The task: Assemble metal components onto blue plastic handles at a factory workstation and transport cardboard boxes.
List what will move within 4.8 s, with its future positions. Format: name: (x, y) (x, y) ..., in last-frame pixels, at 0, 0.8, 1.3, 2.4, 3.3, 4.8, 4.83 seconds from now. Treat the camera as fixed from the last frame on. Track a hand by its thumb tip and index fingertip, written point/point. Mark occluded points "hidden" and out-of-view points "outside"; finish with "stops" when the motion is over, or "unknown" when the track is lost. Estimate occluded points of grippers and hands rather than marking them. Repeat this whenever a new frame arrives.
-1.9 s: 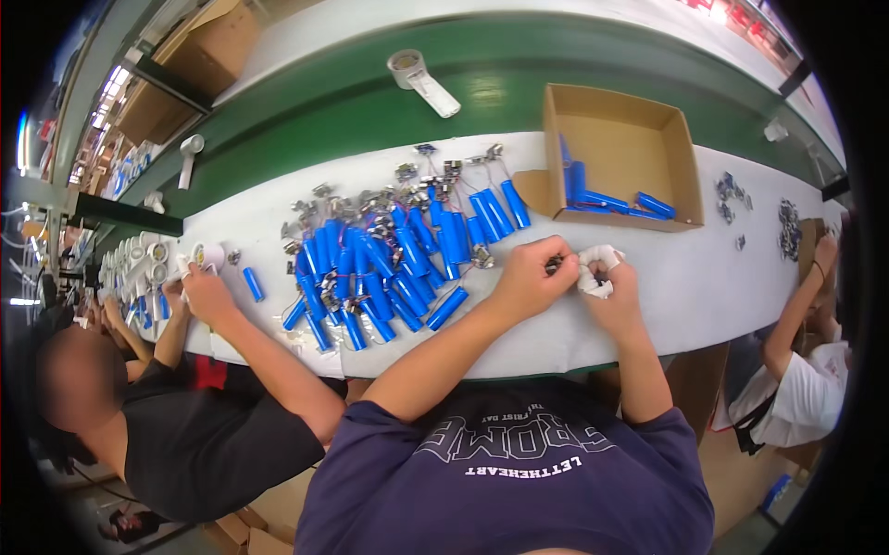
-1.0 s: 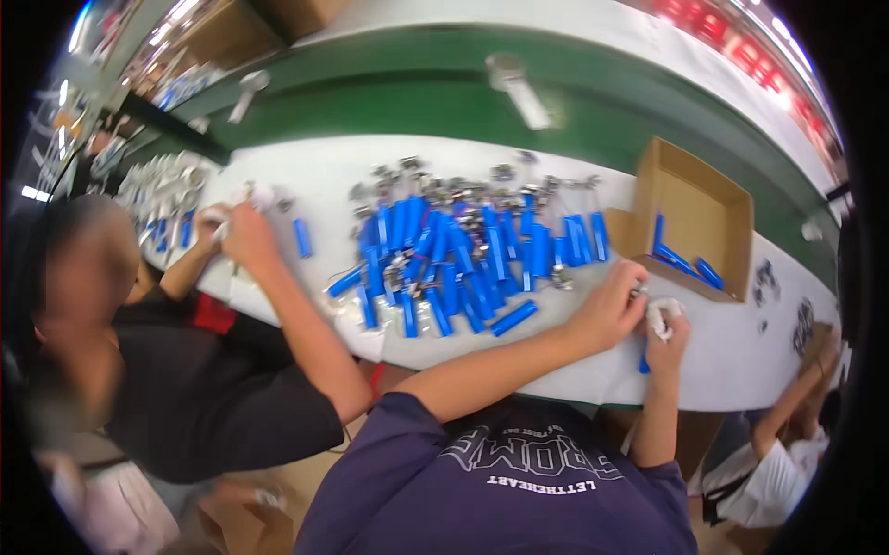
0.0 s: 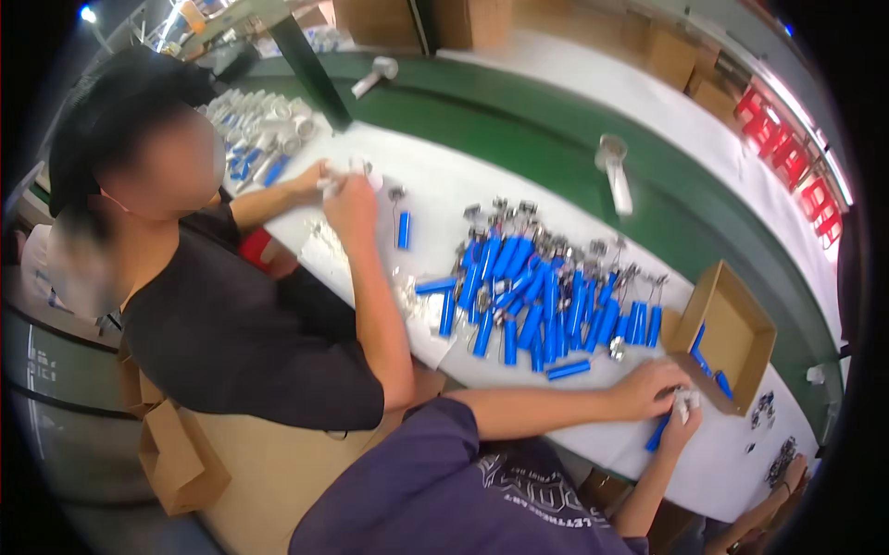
blue cylindrical battery with wire: (657, 433) (665, 440) (656, 436) (650, 443) (655, 441) (646, 423) (639, 418)
right hand: (680, 396)/(676, 400) (691, 402)/(687, 407) (674, 394)/(672, 395) (658, 402)/(665, 396) (671, 397)/(671, 398) (689, 405)/(683, 397) (689, 406)/(684, 397)

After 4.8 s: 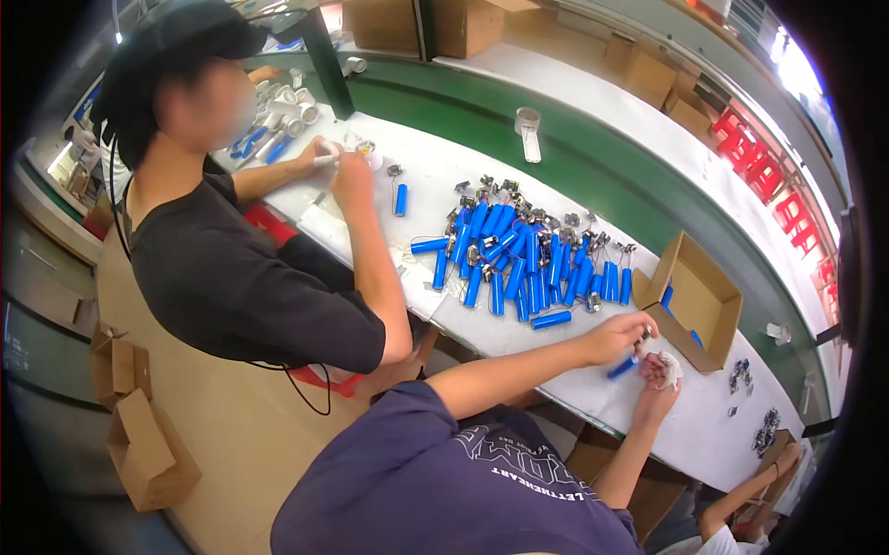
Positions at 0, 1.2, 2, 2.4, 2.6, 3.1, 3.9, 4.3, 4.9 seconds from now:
blue cylindrical battery with wire: (621, 368) (526, 346) (549, 383) (551, 384) (552, 384) (554, 384) (458, 274) (409, 220) (413, 225)
small circuit board with metal port: (646, 333) (525, 324) (552, 357) (555, 364) (559, 369) (561, 370) hidden hidden (439, 196)
left hand: (644, 334)/(652, 338) (532, 323)/(545, 307) (557, 361)/(568, 344) (556, 366)/(571, 349) (559, 367)/(575, 352) (551, 363)/(567, 352) (425, 190)/(428, 181) (467, 217)/(458, 197) (615, 428)/(630, 414)
right hand: (667, 362)/(661, 355) (635, 366)/(635, 359) (568, 371)/(576, 355) (571, 374)/(580, 365) (570, 380)/(581, 368) (568, 381)/(579, 363) (583, 373)/(587, 362) (592, 367)/(627, 346) (661, 404)/(657, 374)

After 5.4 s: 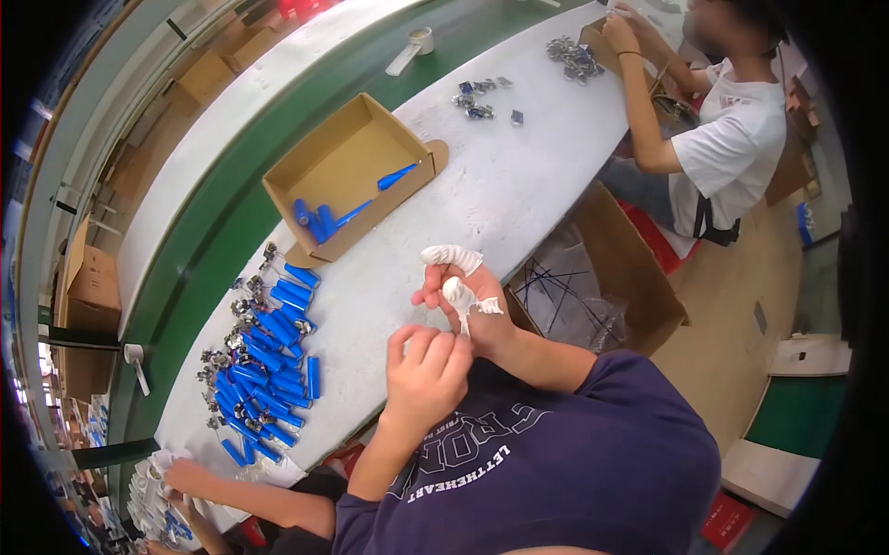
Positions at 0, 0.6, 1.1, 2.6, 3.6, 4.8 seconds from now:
blue cylindrical battery with wire: (326, 222) (326, 222) (326, 222) hidden (415, 293) (395, 296)
small circuit board with metal port: hidden hidden (412, 268) (364, 290) (357, 268) (365, 282)
left hand: (458, 348)/(461, 338) (411, 310)/(410, 298) (420, 282)/(412, 259) (380, 279)/(380, 272) (364, 277)/(353, 255) (372, 285)/(363, 264)
right hand: (449, 284)/(427, 260) (520, 123)/(526, 112) (420, 254)/(425, 239) (410, 284)/(407, 276) (380, 271)/(381, 270) (382, 276)/(384, 271)

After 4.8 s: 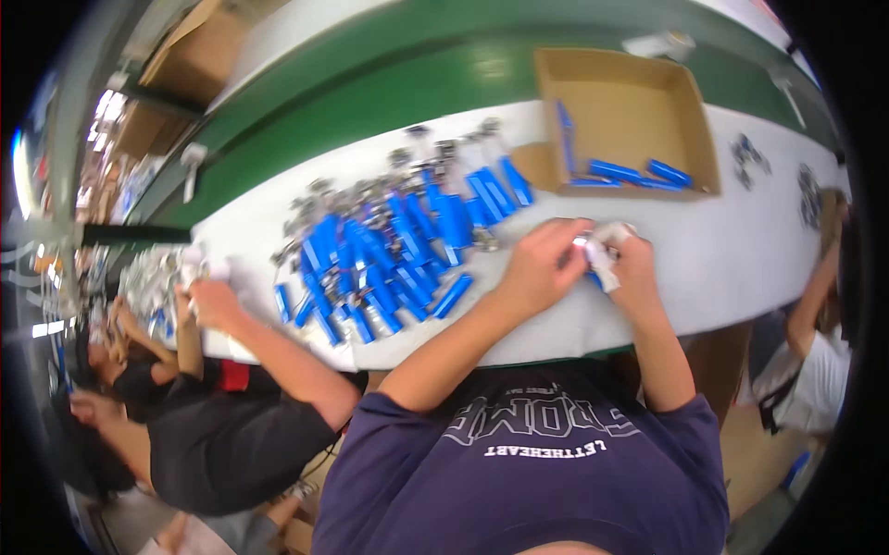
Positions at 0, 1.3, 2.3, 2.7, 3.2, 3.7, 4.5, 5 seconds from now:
blue cylindrical battery with wire: (594, 279) (615, 259) (618, 259) (612, 254) (443, 285) (296, 310) (296, 300) (296, 300)
small circuit board with metal port: (579, 243) (593, 214) (603, 210) (595, 209) (411, 231) (283, 255) hidden hidden
left hand: (583, 250)/(591, 225) (590, 226)/(593, 205) (594, 226)/(599, 210) (585, 223)/(594, 207) (460, 255)/(453, 227) (268, 257)/(274, 243) (628, 334)/(635, 335) (647, 315)/(653, 320)
right hand: (593, 247)/(598, 244) (607, 206)/(608, 196) (611, 206)/(611, 202) (604, 201)/(605, 196) (627, 204)/(615, 187) (579, 252)/(579, 244) (682, 236)/(685, 226) (749, 189)/(759, 178)

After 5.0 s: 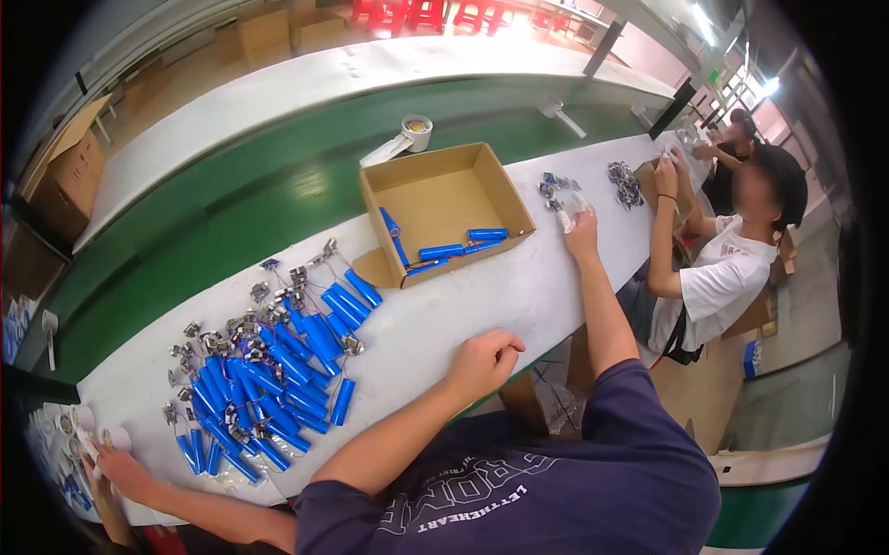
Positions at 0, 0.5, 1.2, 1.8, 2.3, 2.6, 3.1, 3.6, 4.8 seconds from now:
blue cylindrical battery with wire: hidden hidden hidden (461, 185) (496, 331) (501, 337) (494, 334) (491, 337) hidden
small circuit board with metal port: hidden (494, 298) hidden hidden (463, 326) (439, 322) (439, 291) stops
left hand: (510, 349)/(517, 350) (502, 308)/(495, 291) (483, 299)/(487, 291) (474, 307)/(482, 304) (481, 317)/(485, 312) (458, 310)/(465, 305) (440, 299)/(440, 275) (445, 307)/(443, 280) (441, 306)/(437, 287)
right hand: (562, 212)/(568, 199) (528, 293)/(523, 272) (416, 169)/(418, 161) (458, 202)/(462, 200) (499, 326)/(507, 314) (464, 322)/(463, 313) (463, 300)/(461, 295) (462, 307)/(464, 300) (456, 309)/(453, 297)

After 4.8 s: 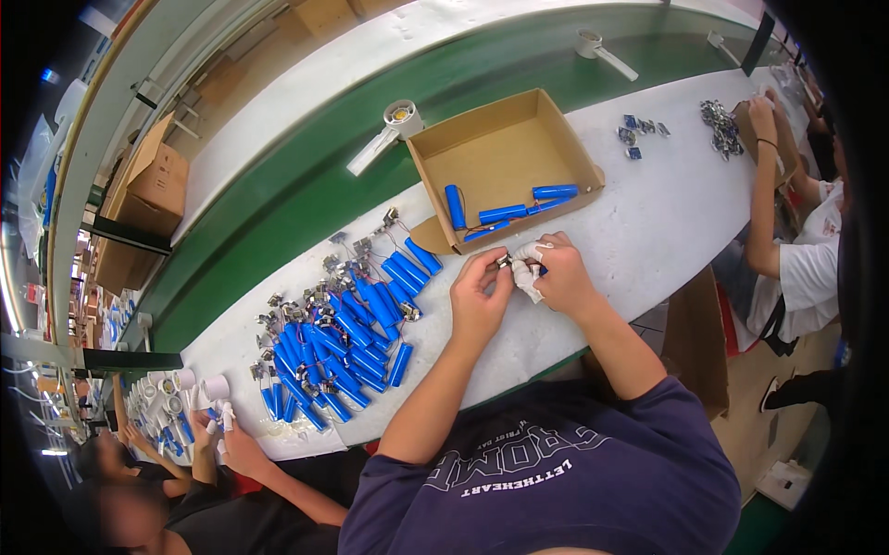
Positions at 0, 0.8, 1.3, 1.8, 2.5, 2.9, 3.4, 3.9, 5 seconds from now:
blue cylindrical battery with wire: hidden hidden (546, 292) (345, 411) (288, 354) hidden hidden hidden hidden
small circuit board with metal port: (503, 261) (504, 267) (499, 262) (293, 389) hidden hidden hidden hidden hidden
blue cylindrical battery with wire: (456, 207) (456, 207) (456, 207) (456, 207) (456, 207) (456, 207) (456, 207) (456, 207) (556, 276)
small circuit board with metal port: hidden hidden hidden hidden hidden hidden hidden (551, 300) (506, 292)
left hand: (507, 270)/(503, 250) (503, 269)/(502, 251) (501, 271)/(500, 254) (293, 392)/(282, 380) (267, 351)/(261, 344) (529, 313)/(534, 305) (531, 296)/(538, 289) (545, 315)/(547, 295) (519, 287)/(522, 277)
right hand: (524, 272)/(520, 260) (530, 275)/(523, 267) (542, 249)/(546, 214) (556, 237)/(551, 225) (540, 246)/(540, 240) (597, 220)/(597, 211) (639, 159)/(647, 152) (557, 300)/(556, 298) (570, 278)/(581, 275)

